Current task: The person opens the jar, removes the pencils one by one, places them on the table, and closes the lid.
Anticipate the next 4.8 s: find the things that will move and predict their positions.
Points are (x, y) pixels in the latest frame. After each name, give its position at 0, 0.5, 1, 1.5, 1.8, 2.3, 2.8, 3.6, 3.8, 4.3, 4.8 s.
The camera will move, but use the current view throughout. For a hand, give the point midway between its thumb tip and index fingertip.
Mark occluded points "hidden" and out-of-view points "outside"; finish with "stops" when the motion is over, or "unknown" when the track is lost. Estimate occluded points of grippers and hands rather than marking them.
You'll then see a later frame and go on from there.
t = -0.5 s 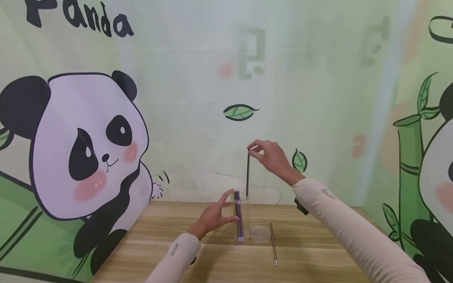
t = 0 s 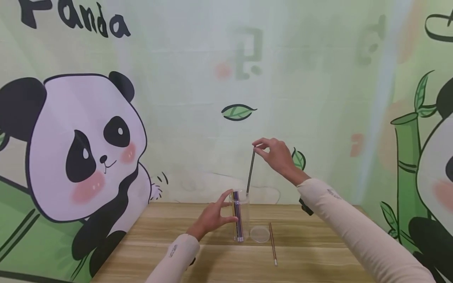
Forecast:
dark striped pencil: (251, 171) (261, 174) (272, 189) (277, 209) (279, 225) (280, 235) (279, 241) (277, 244) stops
right hand: (249, 147) (258, 148) (265, 163) (269, 180) (270, 192) (271, 203) (269, 211) (267, 215) (266, 216) (267, 216) (269, 213)

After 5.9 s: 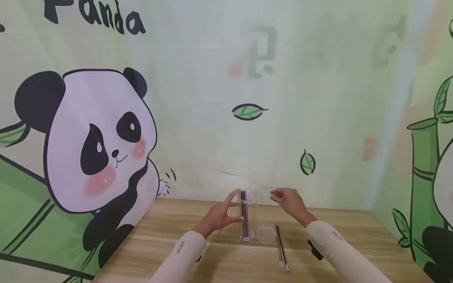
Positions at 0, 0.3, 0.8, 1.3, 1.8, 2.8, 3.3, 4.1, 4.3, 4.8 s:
red striped pencil: hidden hidden hidden hidden (246, 215) (246, 215) (247, 215) (248, 211) (250, 207) (251, 199)
right hand: (265, 191) (262, 187) (257, 182) (248, 182) (244, 186) (242, 189) (243, 190) (245, 183) (246, 180) (248, 173)

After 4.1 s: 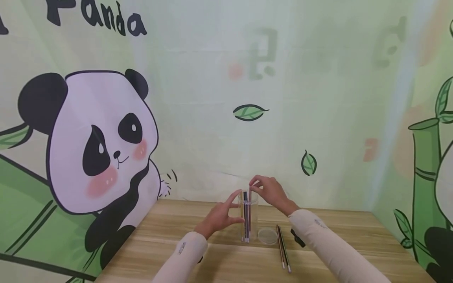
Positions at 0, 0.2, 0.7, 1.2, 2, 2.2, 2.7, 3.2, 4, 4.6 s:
red striped pencil: (250, 211) (251, 208) (252, 200) (252, 195) (253, 191) (253, 189) (255, 185) (259, 180) (264, 171) (278, 183)
right hand: (246, 183) (247, 180) (249, 174) (250, 171) (251, 165) (252, 164) (254, 161) (259, 157) (266, 149) (274, 158)

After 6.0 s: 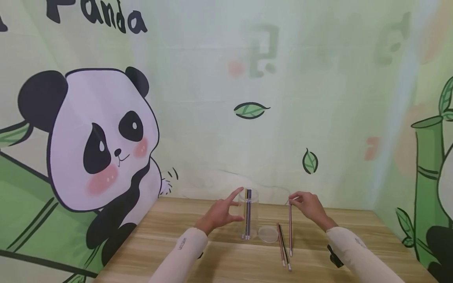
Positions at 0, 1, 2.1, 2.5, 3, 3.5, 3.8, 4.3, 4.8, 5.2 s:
red striped pencil: (290, 227) (288, 243) stops
right hand: (282, 196) (279, 214) (280, 214) (280, 204) (271, 188) (262, 180) (256, 179) (245, 181) (242, 186) (243, 188)

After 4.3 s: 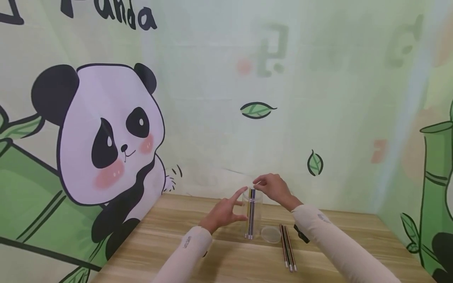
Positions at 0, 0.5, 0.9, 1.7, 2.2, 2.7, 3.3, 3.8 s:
yellow pencil: (249, 213) (249, 213) (249, 213) (250, 211) (254, 204) (258, 195) (263, 186) (265, 181)
right hand: (250, 181) (246, 185) (247, 187) (248, 185) (252, 178) (257, 170) (263, 161) (265, 156)

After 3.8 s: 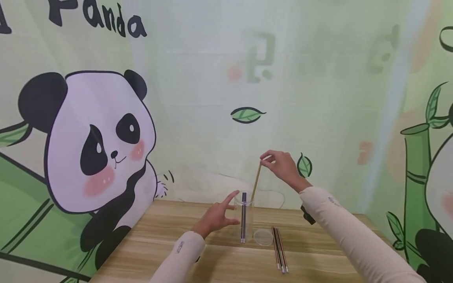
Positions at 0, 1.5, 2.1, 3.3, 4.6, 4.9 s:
yellow pencil: (256, 183) (277, 186) (286, 205) (287, 240) (284, 247) (285, 249)
right hand: (256, 159) (272, 160) (278, 177) (278, 209) (274, 219) (274, 218)

